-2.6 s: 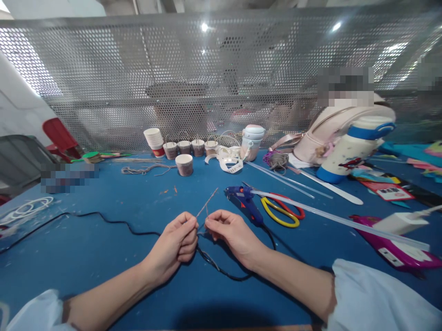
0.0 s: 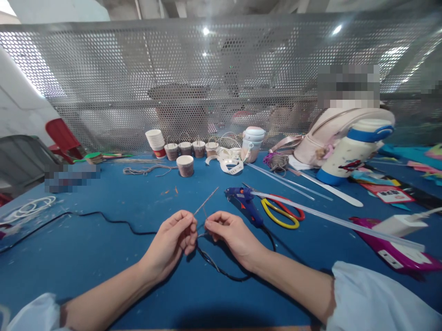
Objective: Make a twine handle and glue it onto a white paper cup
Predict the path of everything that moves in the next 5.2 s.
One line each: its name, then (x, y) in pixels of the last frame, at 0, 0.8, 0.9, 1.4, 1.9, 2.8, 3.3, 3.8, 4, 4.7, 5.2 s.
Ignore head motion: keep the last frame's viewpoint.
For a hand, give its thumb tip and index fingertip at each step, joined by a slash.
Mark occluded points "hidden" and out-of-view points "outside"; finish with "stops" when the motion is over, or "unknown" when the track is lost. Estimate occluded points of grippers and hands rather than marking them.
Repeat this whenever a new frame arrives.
twine-wrapped handle with loose tail: (204, 204) (208, 211) (209, 214) (210, 213) (210, 210) (204, 202) stops
blue hot glue gun: (244, 200) (244, 200) (244, 200) (244, 200) (244, 200) (244, 200) (242, 192) (233, 216) (229, 219) (233, 217) (235, 215)
left hand: (196, 213)/(193, 223) (198, 219)/(196, 227) (200, 220)/(198, 229) (199, 223)/(199, 229) (193, 223)/(191, 228) (185, 206)/(178, 224) (187, 204)/(181, 222) (189, 205)/(195, 209) stops
right hand: (203, 222)/(207, 225) (225, 195)/(222, 196) (224, 197)/(222, 201) (227, 197)/(226, 202) (229, 194)/(230, 198) (260, 215)/(266, 224) (238, 199)/(238, 203) (225, 223)/(234, 231) (223, 226)/(233, 234) (225, 224)/(235, 232) (227, 220)/(234, 229)

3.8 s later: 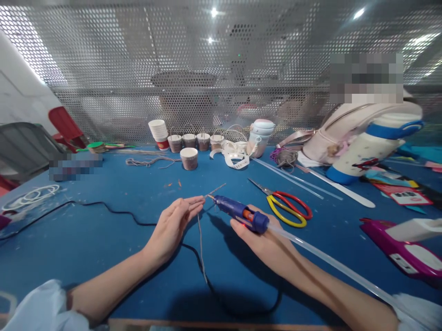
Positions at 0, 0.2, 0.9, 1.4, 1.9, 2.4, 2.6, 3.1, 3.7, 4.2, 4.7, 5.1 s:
blue hot glue gun: (242, 213) (237, 216) (241, 215) (244, 212) (244, 212) (242, 217) (238, 220) (234, 225) (235, 224) (238, 221) (237, 222) (244, 212)
right hand: (231, 219)/(240, 228) (229, 222)/(239, 231) (231, 220)/(241, 229) (233, 216)/(240, 225) (232, 217)/(242, 227) (231, 221)/(242, 231) (228, 224)/(240, 236) (226, 228)/(238, 241) (226, 228)/(238, 239) (228, 225)/(238, 235) (226, 226)/(238, 237) (232, 216)/(244, 231)

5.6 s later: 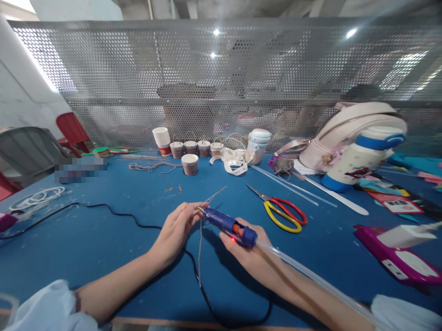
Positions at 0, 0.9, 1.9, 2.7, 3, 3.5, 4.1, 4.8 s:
twine-wrapped handle with loose tail: (208, 200) (197, 194) (205, 201) (204, 203) (204, 205) (203, 206) (198, 210) (198, 205)
blue hot glue gun: (231, 226) (246, 199) (251, 196) stops
left hand: (196, 203)/(203, 209) (184, 197)/(191, 202) (188, 201)/(199, 210) (180, 203)/(192, 213) (180, 203)/(195, 211) (178, 203)/(192, 213) (198, 225)/(198, 219) (201, 222)/(198, 224)
right hand: (222, 231)/(235, 243) (244, 202)/(244, 201) (225, 197)/(223, 195) (226, 196)/(227, 197) (226, 196)/(227, 204) (223, 199)/(225, 207) (222, 205)/(218, 215) (224, 205)/(222, 213)

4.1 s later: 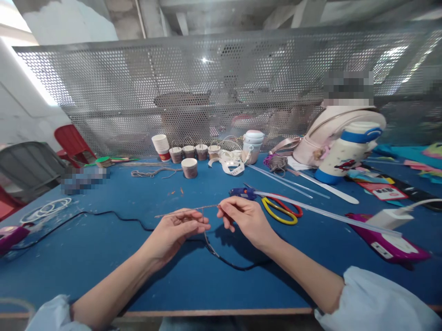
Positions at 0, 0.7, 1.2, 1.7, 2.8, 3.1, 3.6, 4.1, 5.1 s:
left hand: (202, 222)/(201, 217) (204, 220)/(201, 222) (201, 218)/(198, 216) (188, 206)/(186, 215) (180, 203)/(181, 216) stops
right hand: (221, 202)/(219, 212) (224, 203)/(222, 210) (225, 198)/(226, 211) (227, 197)/(227, 212) (225, 202)/(230, 220) (217, 219)/(220, 212) (221, 207)/(225, 220) (215, 226)/(216, 213) (219, 212)/(226, 228)

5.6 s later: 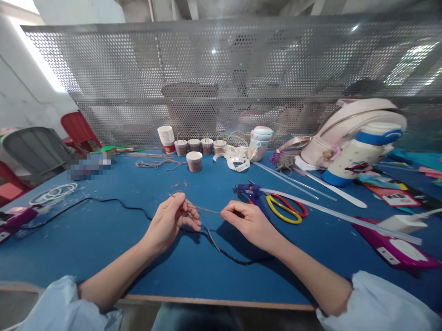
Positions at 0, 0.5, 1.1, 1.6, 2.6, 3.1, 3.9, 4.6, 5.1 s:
twine-wrapped handle with loose tail: (201, 209) (204, 210) (212, 212) (204, 195) (190, 184) (200, 190) stops
blue hot glue gun: (250, 193) (250, 193) (250, 193) (250, 193) (242, 186) (220, 198) (217, 202) (219, 200) (217, 204)
left hand: (188, 193)/(187, 210) (189, 195)/(189, 214) (198, 215)/(194, 230) (189, 202)/(188, 213) (183, 190)/(181, 190) (189, 196)/(189, 196) (193, 195)/(191, 198) stops
right hand: (221, 211)/(225, 222) (225, 204)/(234, 224) (228, 198)/(244, 214) (213, 212)/(217, 221) (237, 190)/(241, 196) (214, 204)/(219, 215) (212, 208)/(221, 215) stops

